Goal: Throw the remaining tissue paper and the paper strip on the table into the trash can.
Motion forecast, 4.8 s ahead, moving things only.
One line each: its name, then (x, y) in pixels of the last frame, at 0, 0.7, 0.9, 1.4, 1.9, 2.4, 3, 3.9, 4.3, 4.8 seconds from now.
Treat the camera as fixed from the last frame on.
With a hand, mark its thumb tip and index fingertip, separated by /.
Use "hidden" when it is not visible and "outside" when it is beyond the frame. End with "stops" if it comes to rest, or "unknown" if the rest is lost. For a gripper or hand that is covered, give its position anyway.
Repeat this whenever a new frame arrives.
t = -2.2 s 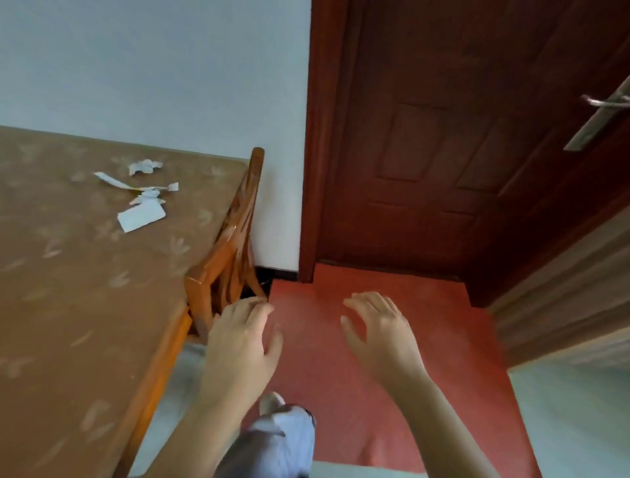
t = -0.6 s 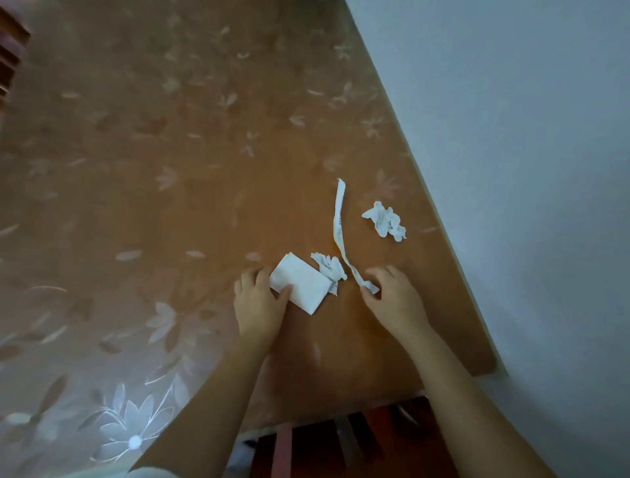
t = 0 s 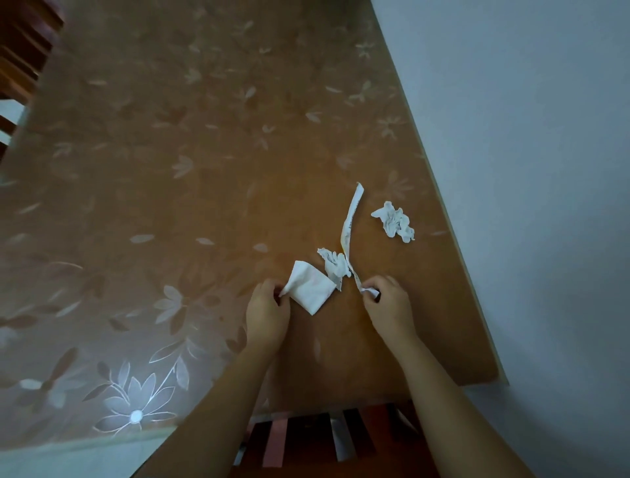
folded white tissue: (310, 287) (174, 336) (62, 384) outside outside outside outside outside outside outside
long white paper strip with yellow print: (345, 239) (264, 255) (150, 282) outside outside outside outside outside outside outside
left hand: (283, 295)/(287, 293) (147, 360)/(147, 360) (35, 421)/(39, 414) outside outside outside outside outside outside outside
right hand: (366, 290)/(361, 288) (276, 287)/(266, 288) (163, 319)/(146, 325) outside outside outside outside outside outside outside

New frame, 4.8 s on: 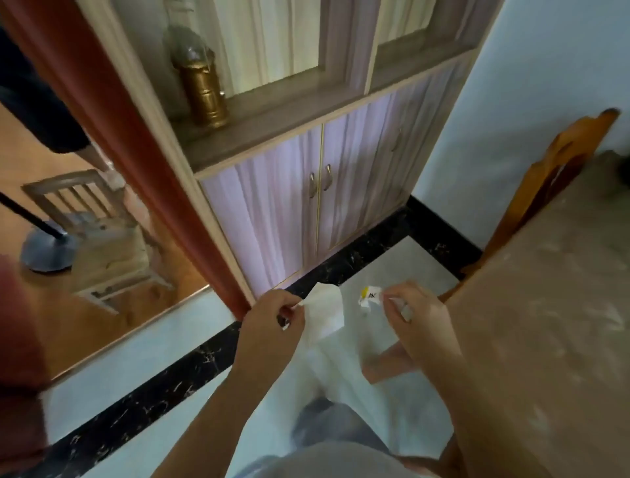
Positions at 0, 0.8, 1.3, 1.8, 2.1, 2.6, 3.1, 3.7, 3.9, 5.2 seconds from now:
folded white tissue: (323, 311) (414, 115) (519, 82) outside outside outside outside outside outside outside
long white paper strip with yellow print: (370, 296) (446, 129) (551, 90) outside outside outside outside outside outside outside
left hand: (303, 304)/(301, 305) (402, 110)/(405, 103) (507, 77)/(513, 68) outside outside outside outside outside outside outside
right hand: (389, 300)/(386, 300) (456, 129)/(456, 126) (564, 84)/(561, 91) outside outside outside outside outside outside outside

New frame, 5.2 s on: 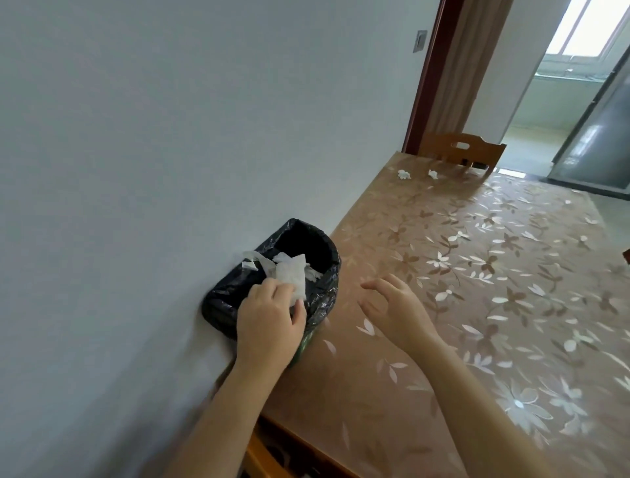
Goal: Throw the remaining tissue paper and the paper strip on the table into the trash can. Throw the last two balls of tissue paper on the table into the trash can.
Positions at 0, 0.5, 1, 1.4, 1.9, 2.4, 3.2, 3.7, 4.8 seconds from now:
left hand: (297, 298)/(290, 297) (420, 405)/(419, 387) outside outside outside outside outside outside (616, 137)/(605, 140)
right hand: (360, 296)/(361, 283) (476, 420)/(485, 402) outside unknown

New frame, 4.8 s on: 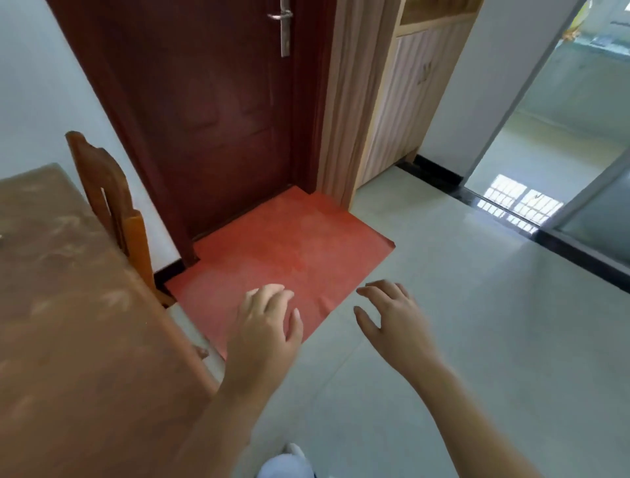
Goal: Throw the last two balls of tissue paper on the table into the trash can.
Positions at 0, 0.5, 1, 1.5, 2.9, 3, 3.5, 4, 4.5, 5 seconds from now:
crumpled white tissue ball: outside outside outside outside outside outside outside (15, 228) (146, 252) (310, 270)
crumpled white tissue ball: outside outside outside outside outside outside outside outside (76, 271) (240, 320)
left hand: (293, 309)/(290, 299) (223, 232)/(212, 220) (156, 169)/(147, 179) (24, 166)/(16, 175) outside outside outside (24, 232)/(19, 217) (154, 252)/(148, 238) (314, 274)/(311, 257)
right hand: (359, 308)/(360, 293) (268, 196)/(265, 189) (192, 143)/(187, 146) (54, 126)/(50, 132) outside outside outside outside (71, 258)/(73, 255) (231, 306)/(229, 307)

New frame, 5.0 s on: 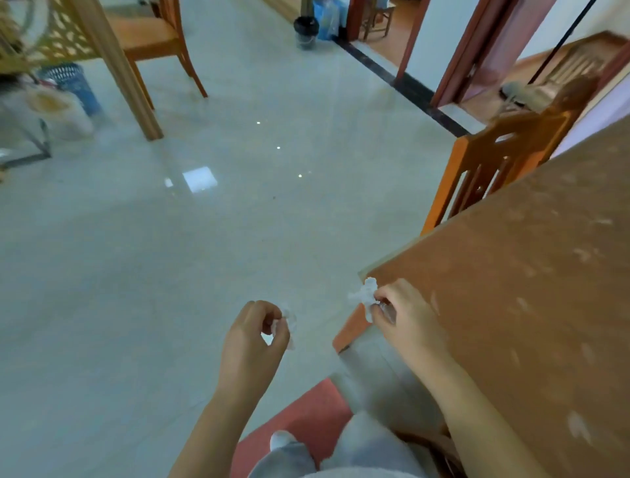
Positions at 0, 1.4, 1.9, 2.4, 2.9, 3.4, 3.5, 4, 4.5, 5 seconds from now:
crumpled white tissue ball: (285, 323) (341, 47) (447, 32) (503, 24) (569, 15) outside outside outside outside outside
crumpled white tissue ball: (366, 297) (380, 65) (464, 64) (522, 50) (581, 37) outside outside outside outside outside
left hand: (279, 323)/(284, 324) (339, 50)/(340, 44) (446, 36)/(448, 28) (501, 28)/(506, 19) (564, 18)/(566, 14) outside outside outside outside outside
right hand: (376, 309)/(378, 303) (383, 72)/(384, 69) (464, 71)/(466, 70) (521, 57)/(525, 54) (581, 43)/(583, 42) outside outside outside outside outside

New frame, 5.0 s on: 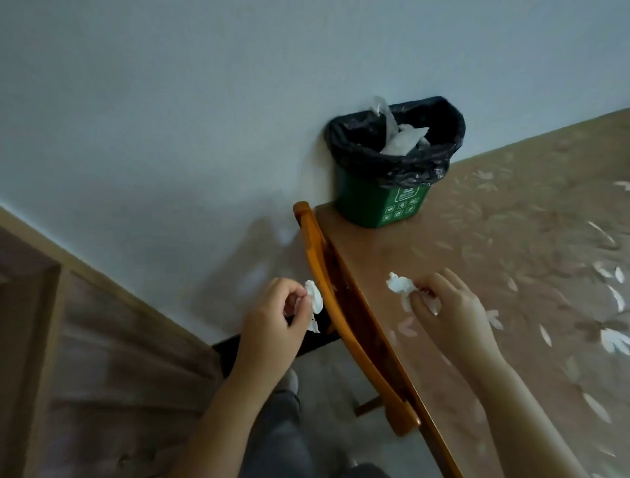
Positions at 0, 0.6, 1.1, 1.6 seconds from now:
crumpled white tissue ball: (313, 301) (310, 139) (355, 120) (425, 123)
crumpled white tissue ball: (402, 288) (388, 133) hidden hidden
left hand: (312, 294)/(306, 300) (306, 135)/(305, 136) (352, 118)/(351, 116) (425, 115)/(429, 114)
right hand: (413, 295)/(414, 291) (396, 138)/(396, 135) (417, 135)/(425, 126) (462, 178)/(469, 169)

